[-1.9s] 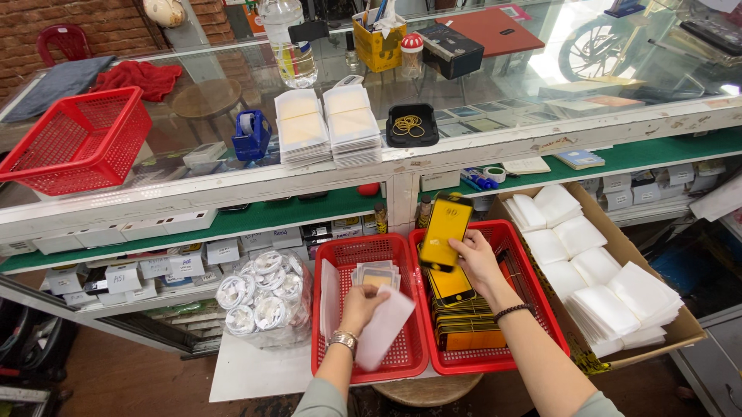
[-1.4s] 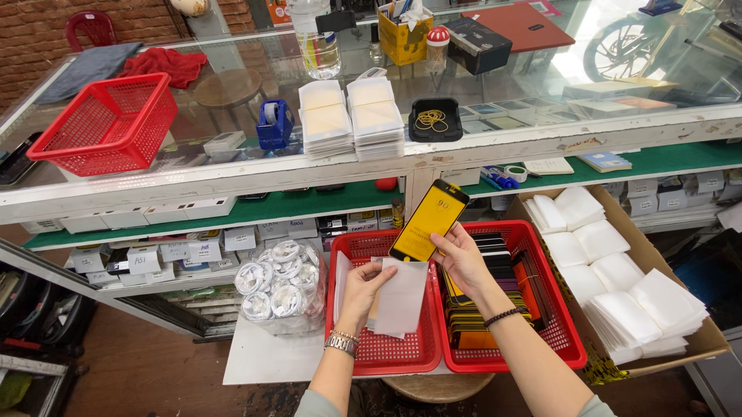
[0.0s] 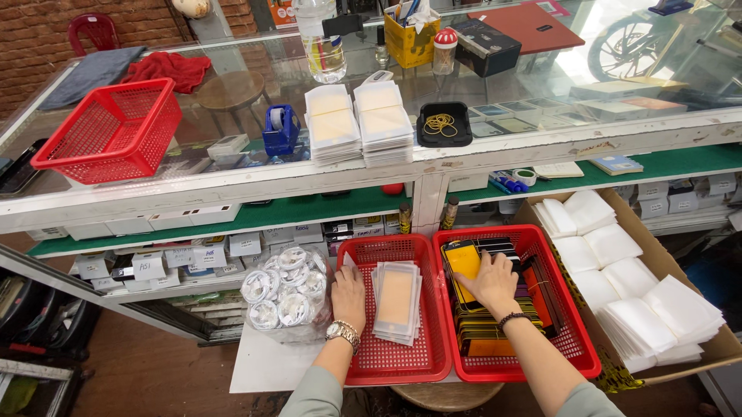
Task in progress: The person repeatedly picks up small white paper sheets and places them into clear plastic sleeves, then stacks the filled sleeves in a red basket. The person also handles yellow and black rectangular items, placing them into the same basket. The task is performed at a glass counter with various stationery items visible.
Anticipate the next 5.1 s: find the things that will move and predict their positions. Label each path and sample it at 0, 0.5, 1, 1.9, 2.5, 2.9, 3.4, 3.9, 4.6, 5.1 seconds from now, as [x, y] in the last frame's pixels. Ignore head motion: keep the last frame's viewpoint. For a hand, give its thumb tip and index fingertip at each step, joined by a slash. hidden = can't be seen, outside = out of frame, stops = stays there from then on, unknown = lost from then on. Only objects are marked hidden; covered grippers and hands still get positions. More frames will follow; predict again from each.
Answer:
yellow and black screen protector: [465, 269] [484, 260] [418, 276] [427, 260] [449, 217] [446, 219] [422, 247] [399, 303] [410, 316] [410, 316]
translucent white sleeve: [349, 266] [352, 258] [385, 291] [381, 278] [406, 304] [405, 301] [411, 304] [399, 303] [411, 318] [411, 318]
yellow and black screen protector: hidden [475, 283] [475, 283] [475, 283] [475, 283] [475, 283] [475, 283] [471, 274] [468, 248] [422, 245]
translucent white sleeve: hidden hidden hidden hidden hidden hidden hidden hidden [348, 260] [389, 245]
left hand: [353, 283]/[351, 255] [349, 269]/[337, 224] [373, 248]/[381, 252] [349, 254]/[323, 239] [410, 274]/[411, 275] [399, 267]/[407, 268] [406, 266]/[416, 268] [394, 264]/[390, 258] [354, 269]/[353, 250] [387, 240]/[388, 234]
right hand: [448, 271]/[482, 243] [470, 250]/[482, 242] [414, 268]/[409, 253] [428, 256]/[425, 240] [456, 221]/[456, 204] [449, 225]/[450, 206] [439, 219]/[440, 198] [451, 262]/[475, 241] [455, 243]/[458, 236] [417, 234]/[408, 229]

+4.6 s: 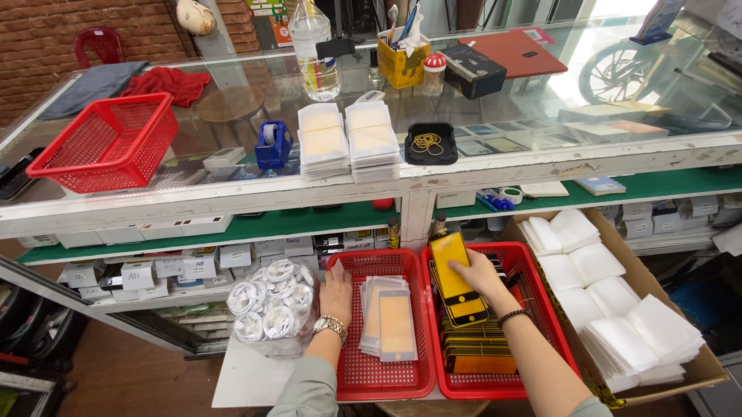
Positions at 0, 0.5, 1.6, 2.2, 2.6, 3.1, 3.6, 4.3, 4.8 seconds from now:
yellow and black screen protector: [452, 264] [405, 259] [415, 259] [409, 283] [417, 268] [424, 265] [450, 226] [439, 233] [450, 223]
translucent white sleeve: [337, 273] [378, 260] [380, 267] [366, 277] [364, 266] [398, 301] [397, 290] stops
left hand: [343, 283]/[343, 264] [376, 254]/[378, 248] [374, 244]/[378, 240] [351, 241]/[358, 239] [348, 244]/[350, 237] [406, 273]/[399, 263] [403, 276]/[404, 276] stops
right hand: [444, 258]/[447, 252] [405, 249]/[398, 244] [413, 250]/[407, 243] [410, 267]/[404, 261] [420, 255]/[411, 249] [425, 251]/[419, 242] [452, 224]/[450, 210] [444, 228]/[441, 217] [453, 223]/[452, 210]

